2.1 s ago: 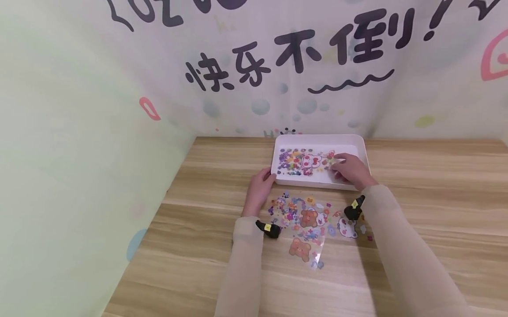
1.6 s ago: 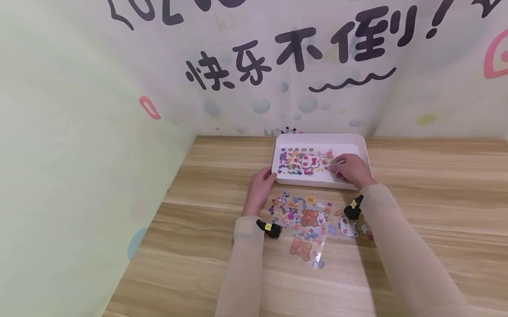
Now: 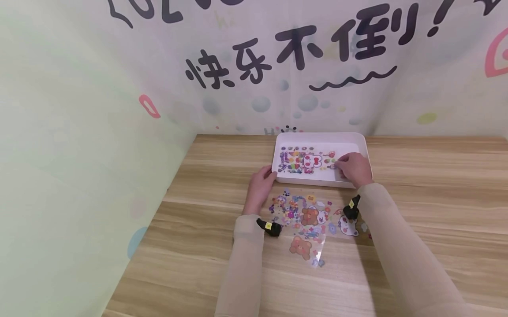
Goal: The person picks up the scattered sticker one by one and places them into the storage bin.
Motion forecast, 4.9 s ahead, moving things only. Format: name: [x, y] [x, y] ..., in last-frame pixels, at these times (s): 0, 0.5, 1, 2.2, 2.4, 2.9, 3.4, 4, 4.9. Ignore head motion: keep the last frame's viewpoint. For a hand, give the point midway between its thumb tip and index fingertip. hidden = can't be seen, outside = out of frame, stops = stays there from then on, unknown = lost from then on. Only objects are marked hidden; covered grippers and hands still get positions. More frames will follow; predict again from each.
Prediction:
right hand: [335, 163] [336, 164] [336, 163] [333, 154] [337, 159] [349, 179] [351, 195] [355, 209] [360, 220]

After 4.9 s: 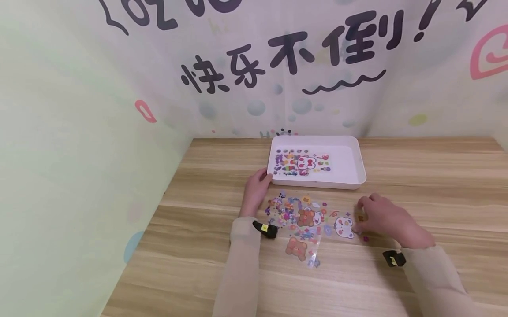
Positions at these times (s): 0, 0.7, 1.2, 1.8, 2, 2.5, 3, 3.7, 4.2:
right hand: [354, 220] [356, 218] [354, 216] [357, 215] [356, 216] [358, 212] [358, 207] [357, 199] [360, 190]

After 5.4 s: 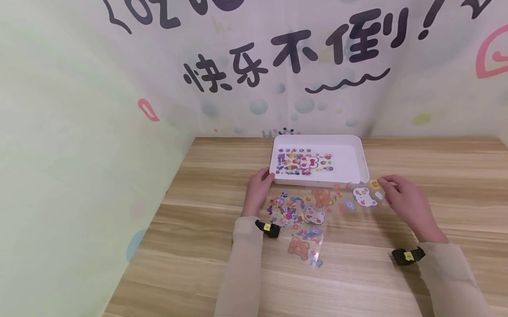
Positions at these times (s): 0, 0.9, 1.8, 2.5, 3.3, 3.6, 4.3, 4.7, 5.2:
clear sticker sheet with brown and white bears: [347, 198] [357, 186] [359, 183] [355, 172] [333, 160] [328, 158] [320, 158] [315, 157] [311, 150]
right hand: [378, 180] [391, 177] [396, 175] [389, 169] [367, 156] [359, 152] [351, 150] [346, 148] [340, 146]

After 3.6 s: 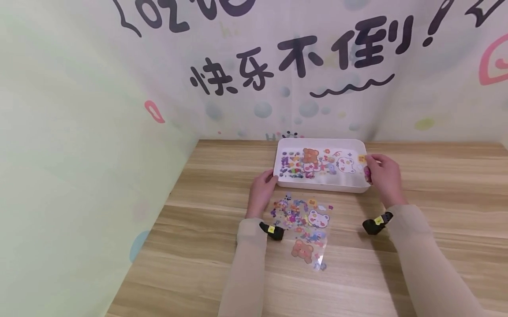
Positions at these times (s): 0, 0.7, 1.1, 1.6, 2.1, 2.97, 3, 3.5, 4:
clear sticker sheet with brown and white bears: [332, 161] [324, 162] [319, 160] [315, 153] [316, 158] [312, 165] [311, 164] [309, 161] [307, 162]
right hand: [363, 156] [355, 154] [350, 152] [344, 150] [346, 151] [339, 156] [339, 156] [337, 157] [335, 158]

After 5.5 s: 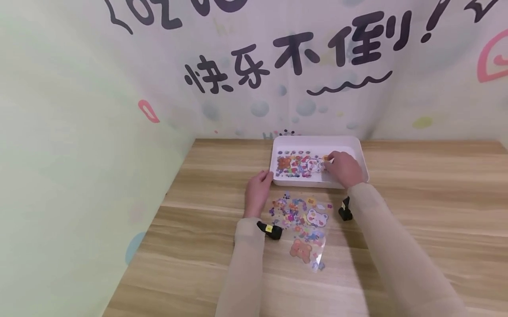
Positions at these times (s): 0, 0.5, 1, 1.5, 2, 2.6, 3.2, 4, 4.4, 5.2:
right hand: [326, 163] [331, 158] [330, 185] [324, 205] [325, 212] [325, 213] [324, 212] [322, 214] [317, 209] [322, 200]

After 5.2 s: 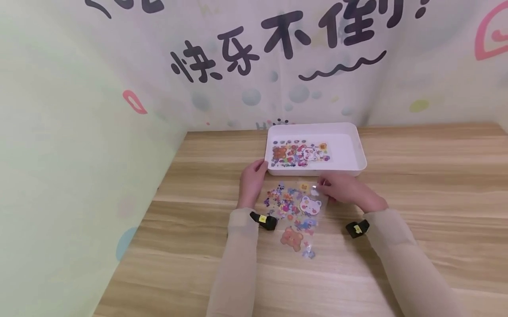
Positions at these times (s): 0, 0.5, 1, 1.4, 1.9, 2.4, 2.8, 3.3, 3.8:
clear sticker sheet with brown and white bears: [302, 221] [309, 222] [317, 219] [320, 213] [322, 202] [323, 192] [326, 178] [331, 164] [329, 155]
right hand: [316, 190] [318, 187] [325, 182] [329, 177] [337, 170] [345, 163] [354, 154] [365, 148] [365, 147]

